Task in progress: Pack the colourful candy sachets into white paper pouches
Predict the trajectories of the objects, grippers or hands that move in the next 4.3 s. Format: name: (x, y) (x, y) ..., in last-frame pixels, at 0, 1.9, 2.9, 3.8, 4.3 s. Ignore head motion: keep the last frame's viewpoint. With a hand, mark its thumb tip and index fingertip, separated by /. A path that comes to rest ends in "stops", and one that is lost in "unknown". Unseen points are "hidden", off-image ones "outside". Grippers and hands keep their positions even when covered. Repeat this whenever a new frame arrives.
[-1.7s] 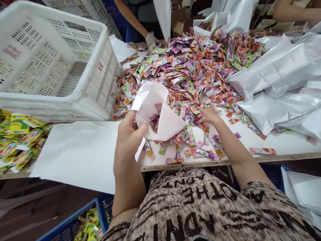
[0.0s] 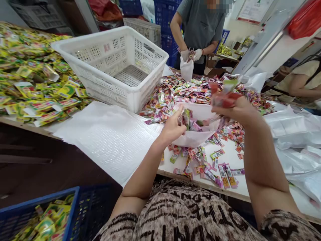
white paper pouch: (195, 126) (276, 111) (276, 111) (288, 88) (273, 101)
left hand: (184, 130)/(185, 105) (184, 159)/(185, 144) (145, 147)/(135, 138) (151, 140)/(140, 135) (151, 141)/(141, 135)
right hand: (210, 111)/(213, 106) (233, 134)/(241, 123) (199, 140)/(199, 132) (302, 86)/(303, 81) unknown

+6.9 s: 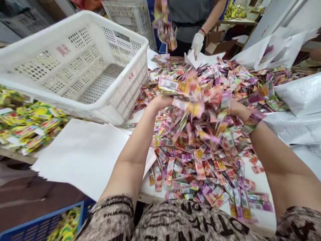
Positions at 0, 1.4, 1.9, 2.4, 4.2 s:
white paper pouch: (85, 155) (85, 155) (85, 155) (85, 155) (167, 146)
large bunch of colourful candy sachets: (203, 107) (191, 99) (248, 143) hidden hidden
left hand: (181, 102)/(182, 98) (194, 111)/(189, 108) (189, 179)/(196, 170) (131, 170)/(124, 158) (192, 149)/(191, 148)

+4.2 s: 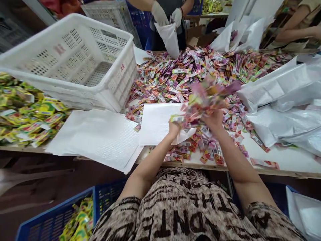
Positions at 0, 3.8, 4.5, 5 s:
white paper pouch: (161, 124) (203, 105) (204, 104) (237, 76)
handful of colourful candy sachets: hidden (201, 94) (206, 98) hidden
left hand: (181, 120)/(181, 120) (191, 79)/(187, 83) (188, 74)/(187, 80) (178, 109)/(176, 109)

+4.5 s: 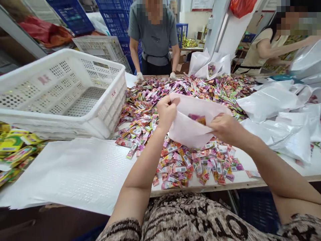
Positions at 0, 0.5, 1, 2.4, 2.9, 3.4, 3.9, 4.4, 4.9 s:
white paper pouch: (196, 122) (221, 95) (255, 88) stops
white paper pouch: (75, 174) (75, 174) (75, 174) (99, 169) (92, 169) (93, 167) (89, 167) (163, 137) (152, 129)
handful of colourful candy sachets: hidden hidden hidden (206, 118) (201, 130) (204, 132) (223, 131) (212, 107) (184, 134)
left hand: (180, 100)/(179, 104) (173, 130)/(171, 129) (169, 163)/(154, 147) (174, 148)/(175, 149) (150, 170)/(144, 162) (152, 168)/(147, 162) (124, 159)/(125, 159) (182, 137)/(185, 136) (177, 124)/(178, 128)
right hand: (207, 131)/(207, 135) (241, 73)/(245, 75) (229, 144)/(240, 138) (201, 123)/(202, 114) (197, 134)/(202, 123) (197, 134)/(201, 129) (217, 130)/(212, 130) (208, 117)/(210, 110) (191, 142)/(185, 135)

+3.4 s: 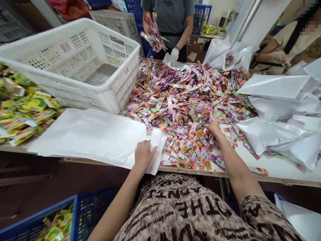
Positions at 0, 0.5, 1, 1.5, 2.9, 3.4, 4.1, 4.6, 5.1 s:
white paper pouch: (103, 137) (101, 136) (170, 121) (161, 111) (184, 91) (183, 98) (193, 102) (195, 105) (202, 101)
handful of colourful candy sachets: (209, 123) (229, 123) (223, 96) (189, 122) (187, 121) (198, 110) (198, 103) (202, 99) (206, 95)
left hand: (155, 146)/(151, 141) (132, 132)/(133, 132) (187, 124)/(189, 123) (184, 110)/(185, 113) (183, 121)/(183, 120) (206, 118)/(208, 123) (213, 104)/(213, 95) (211, 103)/(208, 104) (192, 98)/(196, 95)
right hand: (202, 124)/(206, 120) (223, 122)/(218, 121) (217, 106)/(221, 99) (195, 130)/(190, 123) (191, 110)/(189, 109) (190, 101)/(191, 99) (210, 74)/(218, 71) (210, 93)/(213, 90) (217, 82)/(224, 81)

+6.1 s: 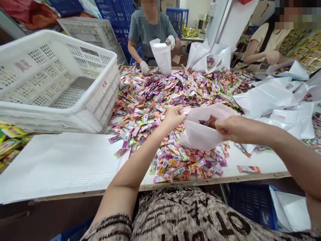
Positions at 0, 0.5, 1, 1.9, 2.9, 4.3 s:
white paper pouch: (207, 127) (236, 106) (265, 84) hidden (259, 100) (259, 100)
white paper pouch: (63, 166) (63, 166) (63, 166) (69, 160) (86, 147) (133, 141)
left hand: (184, 117)/(184, 117) (187, 124)/(183, 117) (176, 171)/(171, 151) (126, 152)/(122, 152) (67, 154)/(71, 152) (148, 140)/(147, 139)

